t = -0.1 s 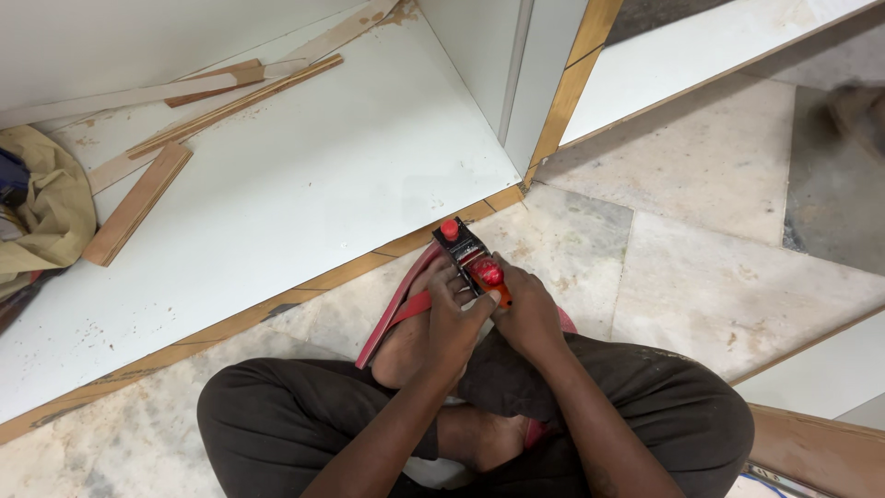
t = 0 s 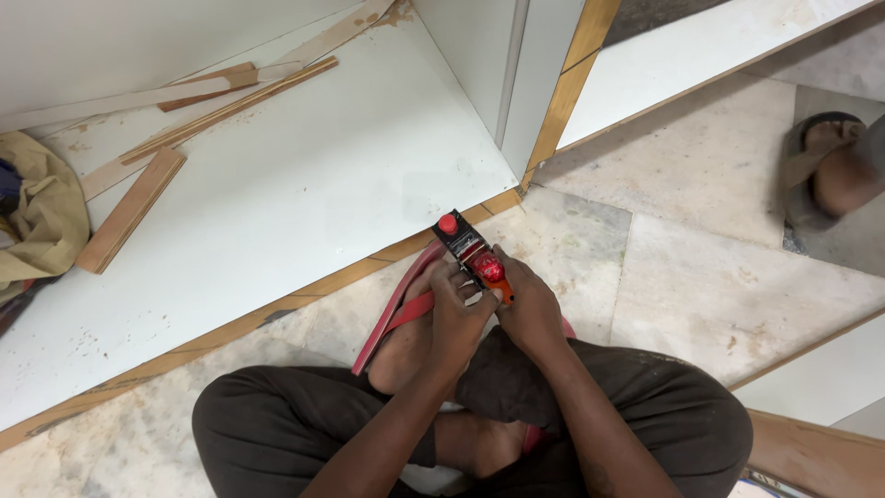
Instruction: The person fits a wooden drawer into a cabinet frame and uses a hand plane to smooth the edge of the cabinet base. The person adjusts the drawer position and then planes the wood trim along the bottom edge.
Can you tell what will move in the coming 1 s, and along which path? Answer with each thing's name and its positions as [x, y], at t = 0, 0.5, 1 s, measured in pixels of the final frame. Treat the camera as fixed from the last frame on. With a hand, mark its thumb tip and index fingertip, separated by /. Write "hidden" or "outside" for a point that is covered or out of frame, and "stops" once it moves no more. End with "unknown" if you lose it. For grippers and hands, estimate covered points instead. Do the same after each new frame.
red and black hand plane: [470, 256] [497, 240] [448, 279]
left hand: [496, 293]/[462, 260] [502, 285]/[465, 238] [445, 271]/[441, 246]
right hand: [495, 301]/[498, 247] [496, 294]/[509, 246] [461, 324]/[475, 276]

